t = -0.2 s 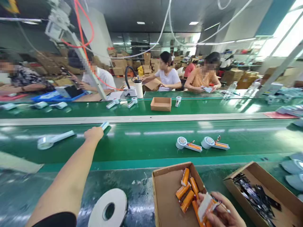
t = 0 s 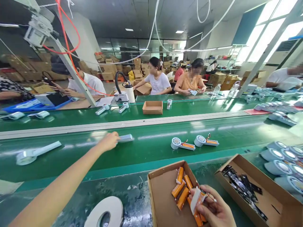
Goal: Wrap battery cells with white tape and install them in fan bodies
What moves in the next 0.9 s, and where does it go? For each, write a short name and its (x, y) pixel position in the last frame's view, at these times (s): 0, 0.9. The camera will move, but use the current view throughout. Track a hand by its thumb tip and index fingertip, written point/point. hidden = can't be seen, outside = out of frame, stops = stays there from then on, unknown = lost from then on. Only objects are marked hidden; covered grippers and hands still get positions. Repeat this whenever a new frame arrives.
light blue fan body: (122, 138) (156, 152)
orange battery cell: (199, 201) (157, 151)
left hand: (115, 142)/(118, 142) (155, 146)/(156, 148)
right hand: (200, 204)/(198, 189) (158, 157)/(156, 151)

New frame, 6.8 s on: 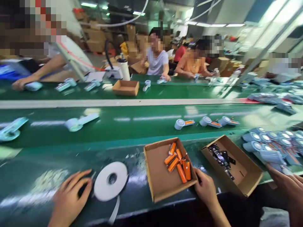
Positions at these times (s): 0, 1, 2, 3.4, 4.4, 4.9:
white tape roll: (111, 180) (92, 201) (140, 191) (100, 186) stops
light blue fan body: (80, 122) (80, 122) (80, 122) (112, 124) (161, 132) (163, 131)
orange battery cell: hidden hidden (164, 203) (215, 178) (172, 126) (167, 130)
right hand: (194, 175)/(189, 171) (154, 203)/(150, 191) (164, 198)/(163, 196) (214, 173)/(211, 163) (171, 127)/(172, 120) (167, 133)/(165, 127)

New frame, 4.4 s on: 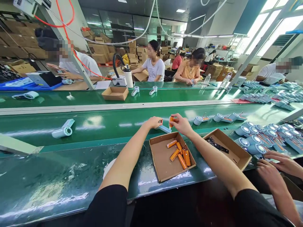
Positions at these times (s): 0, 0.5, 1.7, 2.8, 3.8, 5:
white tape roll: (109, 169) (109, 169) (109, 169) (116, 173) (124, 168) (148, 177)
light blue fan body: (162, 127) (164, 126) (167, 125) (198, 121) stops
orange battery cell: (171, 122) (167, 126) hidden (203, 123) stops
left hand: (161, 124)/(161, 125) (164, 123)/(163, 124) (142, 125)/(143, 124) (117, 192)/(122, 175) (127, 180)/(126, 168) (150, 188)/(154, 177)
right hand: (170, 122)/(171, 117) (167, 129)/(165, 125) (172, 128)/(171, 128) (179, 185)/(175, 184) (171, 147)/(167, 146) (166, 167)/(165, 159)

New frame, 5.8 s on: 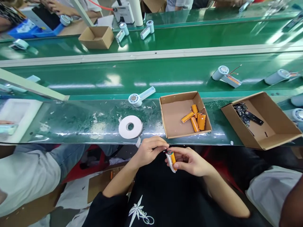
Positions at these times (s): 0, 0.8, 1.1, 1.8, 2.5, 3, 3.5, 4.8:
white tape roll: (130, 127) (130, 127) (130, 127) (130, 127) (130, 127) (126, 129) (116, 126) (155, 131)
light blue fan body: (141, 97) (141, 97) (146, 93) (164, 84) (165, 82) (190, 79) stops
orange battery cell: (172, 160) (172, 166) (183, 162) (175, 77) (187, 79) (197, 81) stops
left hand: (166, 147)/(170, 146) (174, 160)/(177, 161) (146, 100)/(143, 99) (162, 78)/(163, 80) (166, 74)/(166, 71) (127, 142)/(128, 134) (126, 133)/(122, 126) (145, 138)/(158, 135)
right hand: (175, 167)/(165, 151) (173, 173)/(165, 165) (184, 170)/(177, 155) (172, 79)/(170, 69) (170, 87)/(168, 80) (177, 156)/(173, 146) (165, 141)/(164, 133) (174, 141)/(173, 124)

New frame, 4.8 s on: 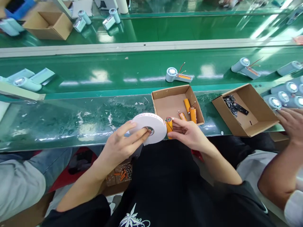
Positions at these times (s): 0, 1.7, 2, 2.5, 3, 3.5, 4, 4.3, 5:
white tape roll: (148, 129) (121, 123) (121, 123) (121, 123) (116, 128) (109, 119) (133, 122) (139, 123) (153, 128)
cardboard battery tray: (177, 107) (177, 107) (177, 107) (177, 107) (177, 107) (177, 107) (182, 99) stops
light blue fan body: (35, 81) (134, 85) (141, 87) (139, 84) (163, 76) stops
orange battery cell: (169, 127) hidden (134, 74) (139, 72) (145, 68) stops
orange battery cell: hidden (183, 120) (183, 120) (183, 120) (183, 120) (183, 120) (184, 109) (180, 106) (174, 122)
left hand: (137, 136)/(151, 132) (127, 84)/(129, 87) (135, 88)/(137, 88) (139, 78)/(141, 79) (117, 137)/(121, 126) (110, 132)/(113, 126) (128, 132)/(132, 127) (134, 134)/(139, 128) (144, 136)/(155, 133)

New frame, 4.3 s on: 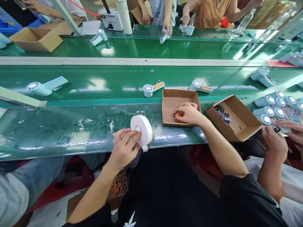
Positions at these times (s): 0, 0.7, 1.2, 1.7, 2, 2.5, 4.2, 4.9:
white tape roll: (141, 130) (154, 134) (157, 136) (157, 133) (158, 131) (164, 143) (125, 127) (125, 127)
light blue fan body: (46, 86) (46, 86) (46, 86) (46, 86) (46, 86) (46, 86) (134, 87) (133, 84)
orange battery cell: (178, 114) (174, 129) (180, 138) (176, 137) (176, 134) (183, 128) hidden (140, 88)
left hand: (137, 140)/(142, 133) (146, 142)/(157, 138) (148, 143)/(159, 140) (148, 140)/(160, 137) (150, 139)/(163, 137) (169, 153)/(167, 143) (127, 90)/(131, 92) (136, 82)/(137, 83)
right hand: (176, 115)/(176, 114) (177, 124)/(172, 123) (177, 129)/(175, 128) (176, 137)/(174, 125) (175, 139)/(176, 126) (187, 128)/(194, 121) unknown

